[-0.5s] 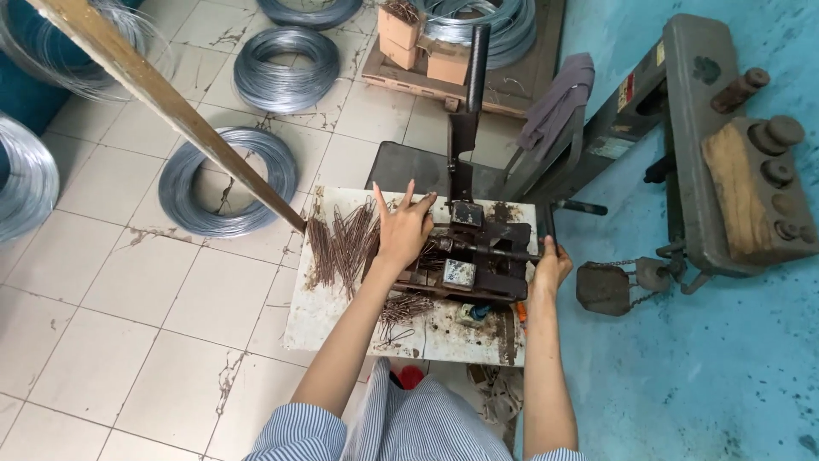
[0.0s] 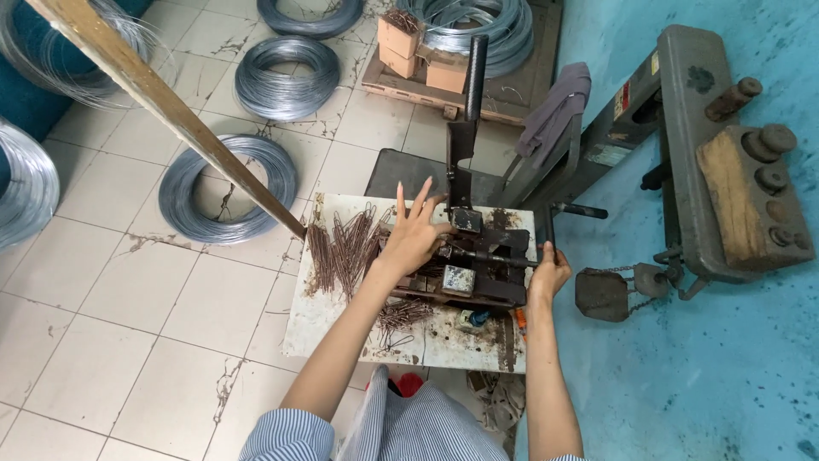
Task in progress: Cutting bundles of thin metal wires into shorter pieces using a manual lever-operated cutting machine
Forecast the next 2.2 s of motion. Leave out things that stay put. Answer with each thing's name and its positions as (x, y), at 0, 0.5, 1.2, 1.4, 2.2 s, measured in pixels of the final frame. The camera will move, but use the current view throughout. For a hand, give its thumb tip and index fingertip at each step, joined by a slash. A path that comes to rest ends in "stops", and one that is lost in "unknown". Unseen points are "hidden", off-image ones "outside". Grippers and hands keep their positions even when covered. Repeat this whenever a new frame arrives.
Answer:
black hand crank wheel: (546, 234) (543, 239) (546, 235) (543, 245) (544, 257)
left hand: (440, 243)/(451, 231) (455, 248)/(451, 239) (446, 230)/(440, 224) (446, 236)/(439, 233) (454, 261)/(444, 255)
right hand: (547, 241)/(541, 245) (546, 244)/(538, 247) (547, 243)/(539, 249) (549, 248)/(541, 255) (549, 258)/(543, 264)

